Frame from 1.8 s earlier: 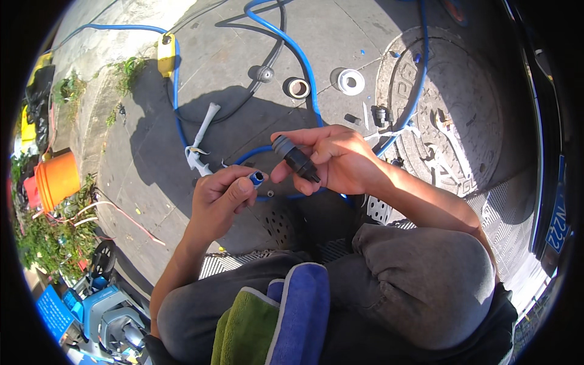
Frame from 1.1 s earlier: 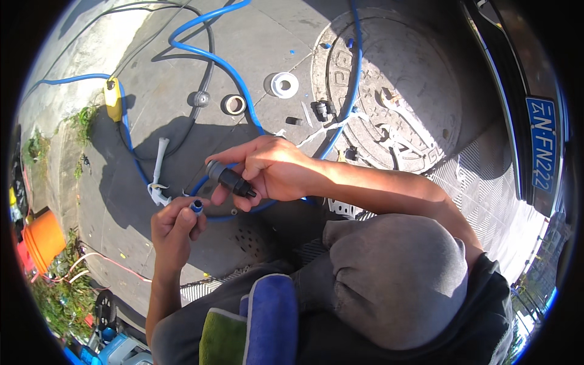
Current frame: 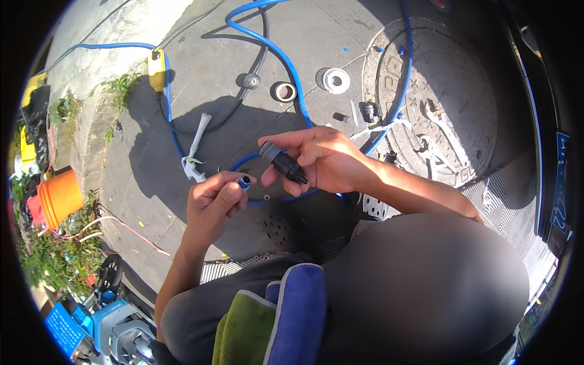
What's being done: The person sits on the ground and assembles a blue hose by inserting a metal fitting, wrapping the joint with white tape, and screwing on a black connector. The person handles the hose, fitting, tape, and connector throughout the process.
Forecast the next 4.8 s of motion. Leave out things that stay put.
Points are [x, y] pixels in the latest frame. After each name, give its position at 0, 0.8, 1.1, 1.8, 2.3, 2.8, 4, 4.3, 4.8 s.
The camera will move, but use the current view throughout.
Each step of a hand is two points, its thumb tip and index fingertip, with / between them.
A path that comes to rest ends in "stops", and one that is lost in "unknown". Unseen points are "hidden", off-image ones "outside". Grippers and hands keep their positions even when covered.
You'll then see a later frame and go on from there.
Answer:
blue hose: [243, 183] [243, 183] [242, 183] [240, 184] [240, 184] [257, 185] [251, 197] [254, 198] [261, 199]
black and grey hose connector: [284, 162] [284, 164] [282, 163] [290, 206] [290, 168] [278, 155] [289, 183] [291, 187] [299, 173]
right hand: [305, 159]/[263, 144] [305, 158]/[263, 145] [304, 157]/[263, 145] [301, 204]/[277, 192] [293, 165]/[282, 149] [282, 160]/[274, 119] [285, 184]/[297, 180] [282, 174]/[306, 191] [289, 192]/[286, 172]

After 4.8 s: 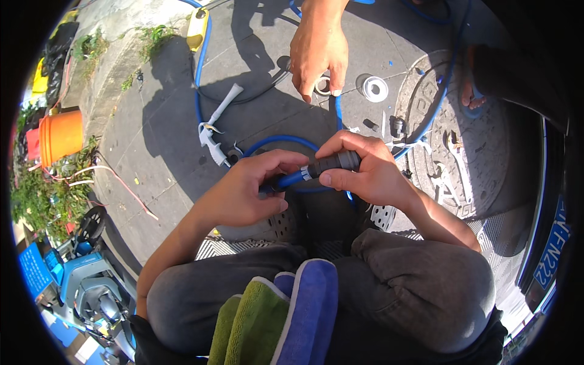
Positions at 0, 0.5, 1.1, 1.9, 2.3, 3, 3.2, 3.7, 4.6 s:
blue hose: [288, 180] [298, 167] [288, 178] [282, 185] [285, 187] [286, 183] [287, 187] [280, 183] [267, 191]
black and grey hose connector: [335, 163] [343, 160] [335, 176] [337, 189] [336, 188] [330, 178] [326, 184] [322, 179] [299, 192]
left hand: [293, 200]/[302, 165] [290, 184]/[290, 159] [303, 193]/[303, 166] [308, 205]/[302, 170] [310, 195]/[308, 167] [306, 198]/[307, 168] [304, 198]/[306, 171] [294, 195]/[296, 171] [286, 207]/[286, 183]
right hand: [321, 180]/[322, 160] [331, 175]/[329, 152] [321, 188]/[320, 163] [327, 202]/[327, 175] [323, 202]/[325, 175] [321, 190]/[331, 178] [316, 176]/[333, 189] [315, 188]/[318, 176] [316, 197]/[306, 182]

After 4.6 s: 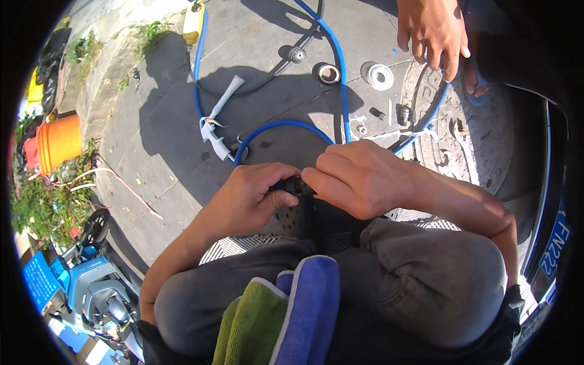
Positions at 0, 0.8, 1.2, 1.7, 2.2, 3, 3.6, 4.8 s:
blue hose: [276, 186] [280, 186] [276, 176] [278, 184] [277, 177] [282, 188] [290, 169] [244, 130]
black and grey hose connector: [311, 186] [315, 185] [322, 171] [311, 184] [314, 171] [314, 186] [326, 161] [277, 106]
left hand: [298, 202]/[297, 176] [294, 195]/[300, 168] [300, 188]/[301, 161] [302, 193]/[299, 165] [302, 189]/[298, 161] [303, 203]/[302, 175] [295, 177]/[301, 163] [256, 127]/[258, 130]
right hand: [329, 190]/[318, 175] [312, 176]/[324, 188] [320, 180]/[320, 166] [308, 180]/[317, 186] [311, 181]/[321, 174] [311, 181]/[322, 192] [322, 145]/[328, 158] [435, 159]/[440, 155]

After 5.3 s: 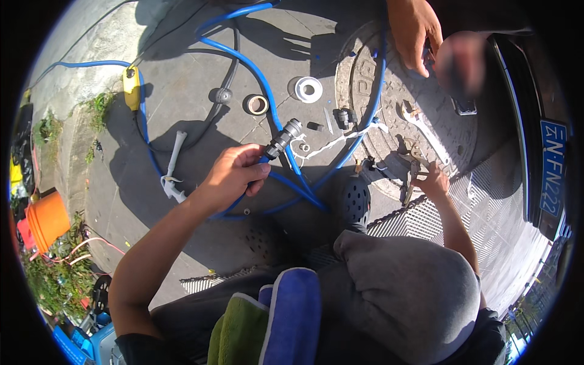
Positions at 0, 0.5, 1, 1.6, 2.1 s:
blue hose: [263, 162] [272, 163] [276, 163] outside [283, 147]
black and grey hose connector: [285, 137] [292, 139] [294, 137] [300, 153] [305, 167]
metal pliers: [411, 176] [402, 170] stops
left hand: [269, 168]/[274, 162] [277, 167]/[283, 161] [282, 165]/[285, 164] outside [271, 144]/[280, 131]
right hand: [415, 183]/[430, 169] [404, 201]/[406, 191] stops

